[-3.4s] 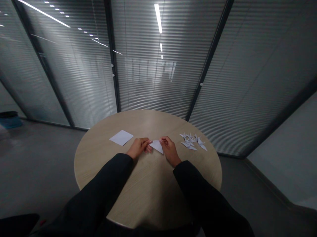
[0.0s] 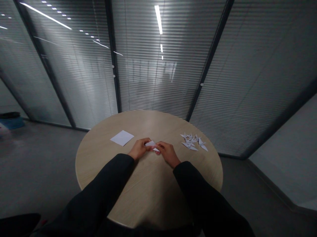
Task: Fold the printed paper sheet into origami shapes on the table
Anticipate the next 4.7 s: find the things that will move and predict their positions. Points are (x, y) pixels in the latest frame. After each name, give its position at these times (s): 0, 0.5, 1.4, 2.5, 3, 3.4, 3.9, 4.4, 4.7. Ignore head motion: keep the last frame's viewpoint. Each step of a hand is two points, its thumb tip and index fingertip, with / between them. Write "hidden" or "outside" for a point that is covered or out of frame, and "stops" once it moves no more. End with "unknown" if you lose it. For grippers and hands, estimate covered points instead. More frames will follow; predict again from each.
left hand: (154, 147)/(152, 147) (154, 144)/(151, 145) (153, 147)/(155, 139) (150, 139)/(151, 138) (150, 138)/(152, 137) (150, 137)/(153, 136) (151, 138)/(154, 137) (153, 141)/(156, 141) (151, 141)/(155, 142)
right hand: (155, 145)/(153, 149) (156, 144)/(155, 148) (157, 143)/(158, 147) (153, 149)/(149, 148) (153, 146)/(151, 147) (156, 144)/(156, 144) (161, 140)/(161, 140) (165, 137)/(165, 139) (164, 138)/(164, 139)

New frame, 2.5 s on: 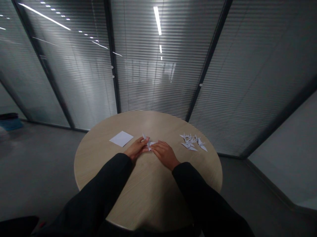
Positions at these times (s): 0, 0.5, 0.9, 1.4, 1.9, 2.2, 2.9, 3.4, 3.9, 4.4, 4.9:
white paper sheet with printed text: (150, 144) (149, 143) (150, 141) (155, 143) (156, 145) (156, 145) (150, 139) (151, 141) (154, 139) stops
left hand: (149, 139)/(150, 139) (150, 138)/(152, 138) (150, 138)/(152, 137) (150, 138)/(154, 138) (152, 142)/(155, 142) (151, 142)/(154, 142) (145, 138)/(149, 137) (146, 139)/(145, 133) (150, 139)/(151, 139) (151, 144)/(151, 132) (149, 139)/(149, 136)
right hand: (152, 150)/(148, 149) (153, 147)/(150, 148) (155, 145)/(155, 145) (161, 140)/(160, 141) (164, 138)/(165, 139) (163, 138)/(164, 139) (161, 143)/(156, 135) (158, 143)/(157, 142) (160, 140)/(160, 142) (162, 139)/(162, 133) (160, 141)/(159, 137)

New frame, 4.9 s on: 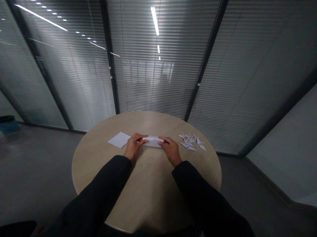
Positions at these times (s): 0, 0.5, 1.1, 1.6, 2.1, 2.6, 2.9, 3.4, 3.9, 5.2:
white paper sheet with printed text: (153, 142) (153, 142) (154, 147) (154, 146) (152, 143) (152, 143) (154, 150) (153, 144) (149, 146) (153, 142)
left hand: (147, 140)/(148, 137) (147, 138)/(145, 139) (148, 141)/(149, 139) (154, 147)/(155, 145) (151, 141)/(150, 137) (151, 141)/(149, 139) (153, 145)/(152, 143) (152, 142)/(147, 137) (146, 137)/(144, 141) (147, 138)/(147, 143)
right hand: (158, 141)/(158, 137) (158, 141)/(158, 141) (159, 143)/(159, 140) (158, 142)/(156, 144) (156, 142)/(157, 144) (156, 142)/(156, 143) (155, 145)/(154, 144) (156, 143)/(157, 142) (152, 148)/(154, 148) (154, 145)/(157, 145)

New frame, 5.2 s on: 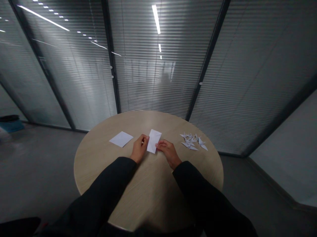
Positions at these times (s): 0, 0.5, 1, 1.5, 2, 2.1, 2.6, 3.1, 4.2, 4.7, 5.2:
left hand: (149, 137)/(148, 142) (148, 137)/(149, 140) (143, 134)/(146, 138) (153, 141)/(151, 143) (153, 142)/(151, 144) (154, 143)/(151, 145) (153, 141)/(152, 141) (147, 137)/(148, 136) (156, 146)/(154, 136) (153, 140)/(153, 137) (151, 141)/(151, 140)

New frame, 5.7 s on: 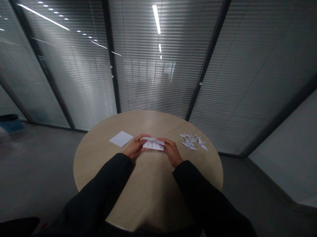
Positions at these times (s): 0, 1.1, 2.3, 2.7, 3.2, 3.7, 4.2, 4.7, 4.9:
left hand: (148, 141)/(149, 137) (151, 141)/(145, 129) (152, 142)/(151, 139) (152, 142)/(152, 139) (152, 142)/(152, 139) (155, 147)/(154, 136) (158, 148)/(153, 139) (155, 141)/(152, 145) (154, 140)/(151, 144)
right hand: (161, 143)/(157, 139) (150, 151)/(151, 143) (160, 140)/(161, 139) (159, 140)/(161, 144) (159, 140)/(159, 142) (156, 145)/(156, 146) (160, 140)/(159, 141) stops

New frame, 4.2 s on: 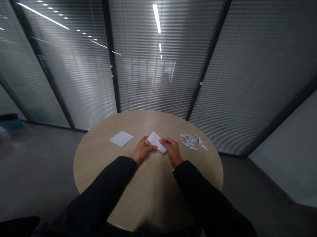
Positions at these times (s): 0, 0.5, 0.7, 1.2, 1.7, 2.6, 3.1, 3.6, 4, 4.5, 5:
left hand: (158, 147)/(153, 139) (155, 141)/(153, 144) (154, 140)/(151, 144) (152, 136)/(151, 141) (147, 135)/(146, 143) (153, 140)/(151, 146) (152, 139)/(150, 147) (153, 140)/(151, 145) (152, 140)/(149, 146) (151, 141)/(151, 138) (157, 143)/(157, 143)
right hand: (160, 140)/(160, 141) (160, 140)/(159, 140) (158, 141)/(158, 141) (157, 142)/(157, 142) (155, 145)/(154, 146) (156, 144)/(157, 143) (157, 143)/(158, 142) (158, 141)/(159, 141) (158, 141)/(159, 141) (156, 143)/(156, 144) (154, 146)/(156, 147)

